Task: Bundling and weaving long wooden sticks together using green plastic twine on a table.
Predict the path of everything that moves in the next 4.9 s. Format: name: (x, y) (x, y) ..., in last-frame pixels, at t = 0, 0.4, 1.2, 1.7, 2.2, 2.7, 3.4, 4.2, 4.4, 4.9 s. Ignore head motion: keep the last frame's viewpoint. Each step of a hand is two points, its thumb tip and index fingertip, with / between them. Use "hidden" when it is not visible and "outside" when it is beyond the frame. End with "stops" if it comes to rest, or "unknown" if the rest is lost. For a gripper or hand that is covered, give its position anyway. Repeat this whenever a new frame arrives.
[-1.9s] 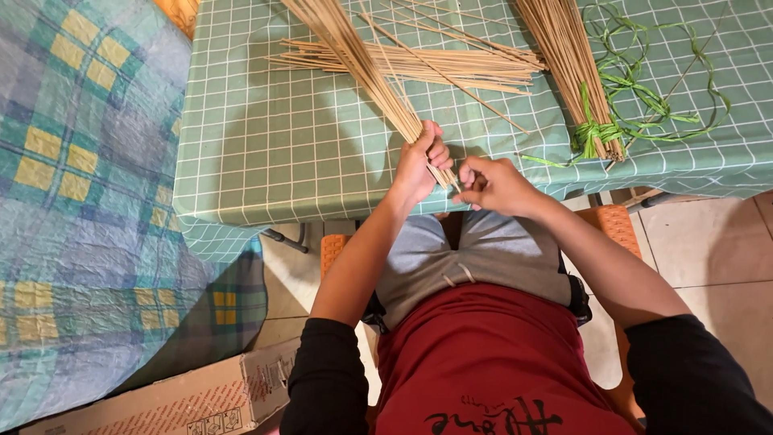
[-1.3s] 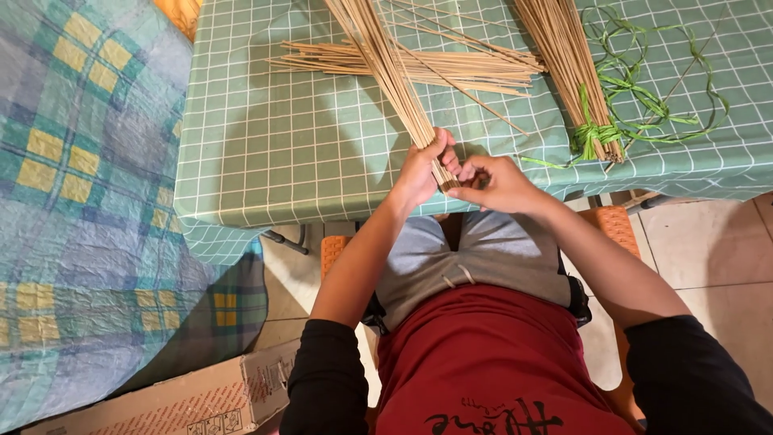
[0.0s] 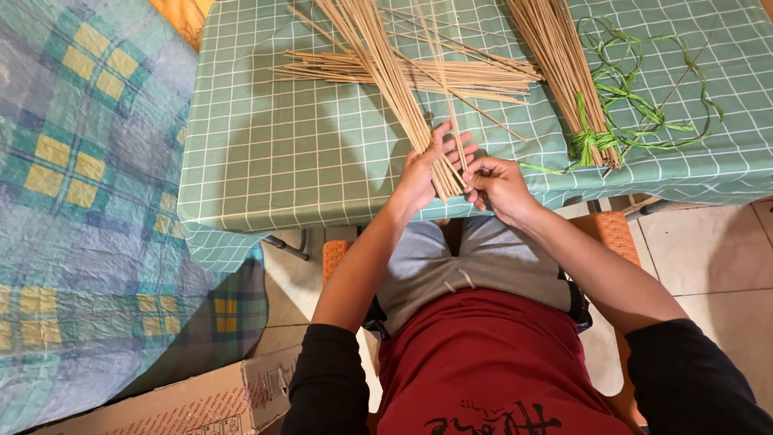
untied bundle of long wooden sticks: (384, 66) (391, 70) (390, 74) (391, 76) (408, 76) (411, 70) (407, 64) (406, 72) stops
thin wooden stick: (444, 85) (444, 85) (444, 85) (444, 85) (444, 85) (444, 85) (452, 65) (382, 58) hidden hidden
left hand: (438, 132)/(453, 121) (432, 147)/(438, 140) (432, 128)/(439, 160) (433, 126)/(437, 159) (441, 131)/(441, 164) (435, 126)/(441, 159) (420, 124)/(444, 153) (453, 133)/(447, 160) (450, 133)/(448, 166) (438, 128)/(442, 161)
right hand: (464, 174)/(464, 175) (460, 181)/(460, 183) (443, 202)/(451, 198) (441, 207)/(458, 194) (443, 205)/(458, 192) (446, 203)/(453, 188) (523, 131)/(521, 132) (446, 192)/(450, 191) (443, 198)/(454, 191) (449, 209)/(461, 190)

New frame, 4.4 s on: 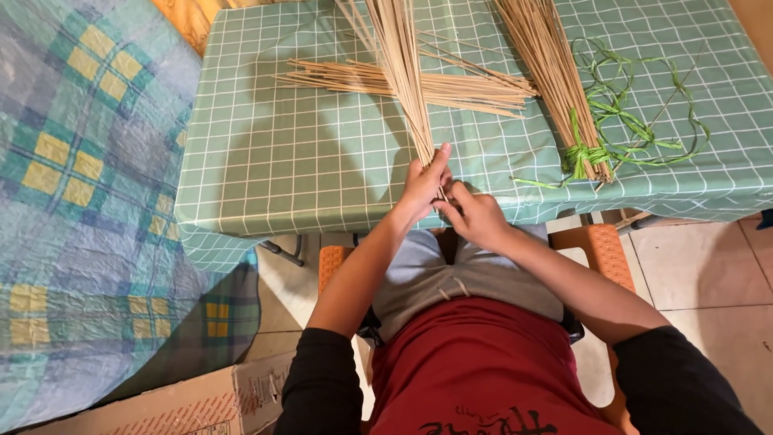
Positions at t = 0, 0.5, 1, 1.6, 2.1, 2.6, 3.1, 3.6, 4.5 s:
few thin wooden sticks: hidden hidden hidden (443, 104) (435, 116) (434, 108) (499, 48) (420, 81) hidden
right hand: (440, 206)/(451, 200) (446, 218)/(457, 199) (442, 205)/(452, 191) (499, 142)/(507, 111) (500, 140)/(505, 135) (527, 136)/(522, 137) (541, 134)/(535, 132) (461, 181)/(453, 186) (441, 227)/(449, 217)

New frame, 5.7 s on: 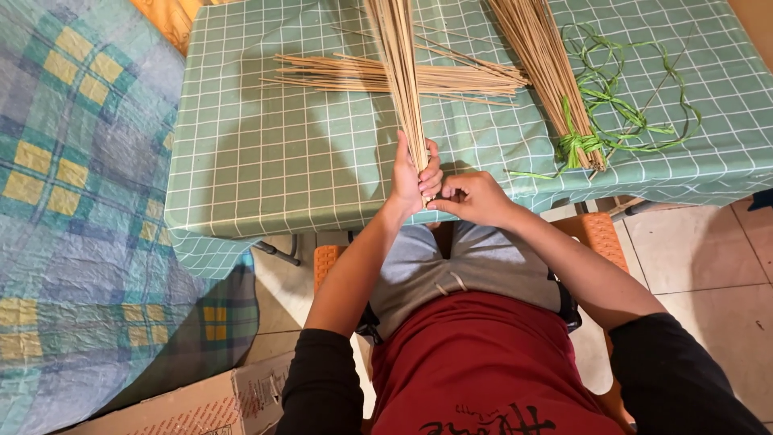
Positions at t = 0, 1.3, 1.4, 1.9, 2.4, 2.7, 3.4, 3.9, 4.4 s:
untied bundle of long wooden sticks: (401, 75) (403, 70) (402, 71) (401, 72) (399, 70) (398, 72) (398, 74) (397, 72) (383, 70)
thin wooden stick: (425, 95) (393, 110) (393, 111) (395, 105) (471, 52) (443, 84) hidden hidden hidden
left hand: (398, 130)/(435, 152) (401, 130)/(435, 153) (401, 131)/(435, 154) (401, 131)/(435, 153) (399, 132)/(434, 153) (398, 133)/(434, 153) (442, 151)/(431, 162) (443, 163)/(438, 163) (435, 173)/(428, 160)
right hand: (432, 206)/(445, 198) (497, 132)/(497, 131) (503, 128)/(501, 129) (523, 110)/(529, 110) (489, 141)/(500, 136) (448, 180)/(449, 165) (439, 192)/(441, 179) (431, 196)/(435, 184) (429, 201)/(435, 196)

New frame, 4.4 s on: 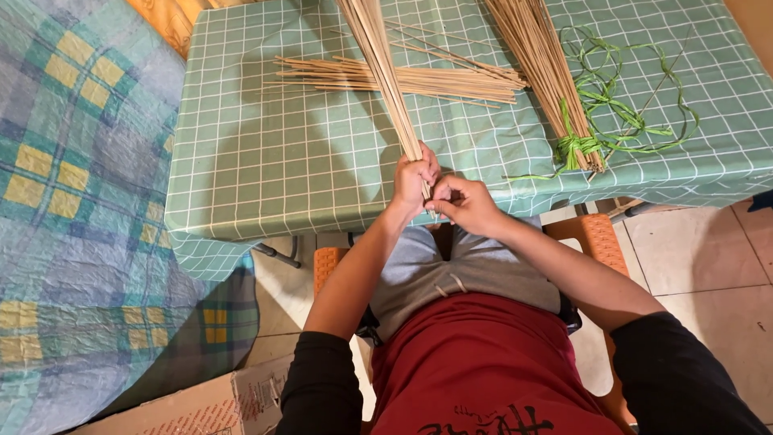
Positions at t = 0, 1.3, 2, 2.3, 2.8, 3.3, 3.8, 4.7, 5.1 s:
untied bundle of long wooden sticks: (382, 73) (373, 75) (394, 76) (394, 80) (392, 74) (386, 59) (385, 64) (394, 53) (402, 54)
thin wooden stick: hidden hidden hidden hidden (416, 105) (426, 87) (445, 60) (385, 68) hidden
left hand: (434, 174)/(427, 162) (431, 149)/(423, 150) (424, 136)/(427, 153) (431, 139)/(427, 154) (432, 143)/(428, 152) (433, 144)/(429, 153) (434, 144)/(428, 154) (449, 150)/(436, 150) (449, 150)/(435, 159)
right hand: (428, 202)/(434, 197) (431, 213)/(439, 173) (470, 144)/(461, 141) (492, 134)/(494, 105) (483, 137)/(485, 131) (548, 99)/(545, 99) (559, 107)/(575, 101) (434, 204)/(437, 199) (434, 208)/(439, 202)

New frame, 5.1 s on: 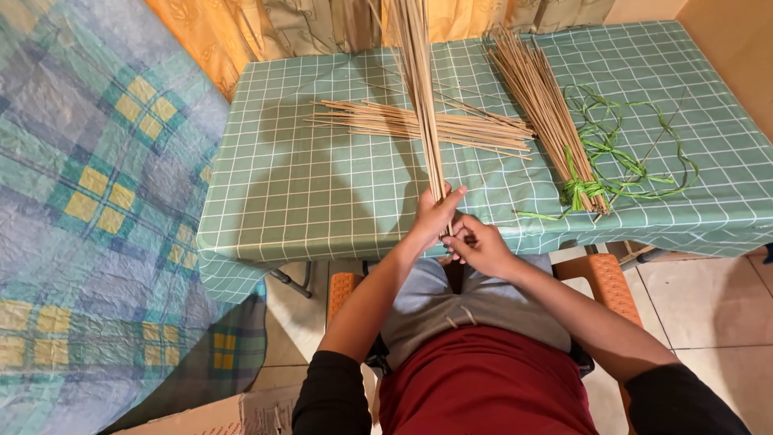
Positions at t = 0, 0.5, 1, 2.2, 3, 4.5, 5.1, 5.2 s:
untied bundle of long wooden sticks: (423, 103) (433, 115) (425, 119) (423, 112) (415, 119) (434, 123) (423, 121) (421, 119)
thin wooden stick: hidden hidden hidden (441, 146) (425, 120) hidden hidden hidden
left hand: (462, 187)/(449, 195) (463, 183)/(451, 200) (453, 183)/(447, 204) (450, 183)/(444, 200) (457, 188)/(444, 200) (459, 181)/(450, 210) (453, 178)/(447, 202) (451, 177)/(445, 202)
right hand: (447, 241)/(452, 235) (446, 234)/(455, 228) (442, 250)/(456, 237) (514, 180)/(512, 177) (450, 234)/(449, 222) (442, 237)/(461, 228) (451, 223)/(463, 217) (472, 193)/(478, 188)

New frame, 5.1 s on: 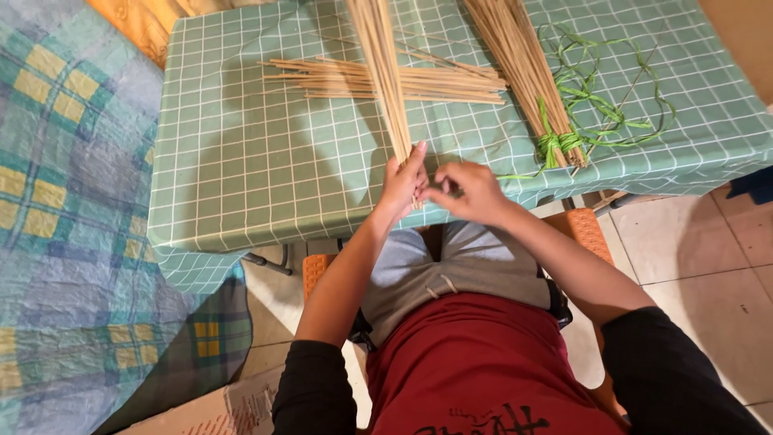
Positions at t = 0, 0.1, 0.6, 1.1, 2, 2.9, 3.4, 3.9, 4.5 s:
few thin wooden sticks: hidden hidden hidden (407, 94) (442, 57) (388, 93) hidden hidden hidden
left hand: (423, 141)/(418, 169) (420, 140)/(416, 168) (418, 143)/(412, 168) (417, 142)/(412, 169) (416, 142)/(408, 169) (436, 152)/(417, 168) (427, 149)/(419, 165) stops
right hand: (425, 190)/(436, 183) (445, 155)/(450, 150) (482, 106)/(476, 90) (469, 106)/(474, 99) (540, 93)/(531, 92) (419, 205)/(423, 199) (414, 228)/(424, 217) (416, 215)/(433, 202) (427, 201)/(441, 197)

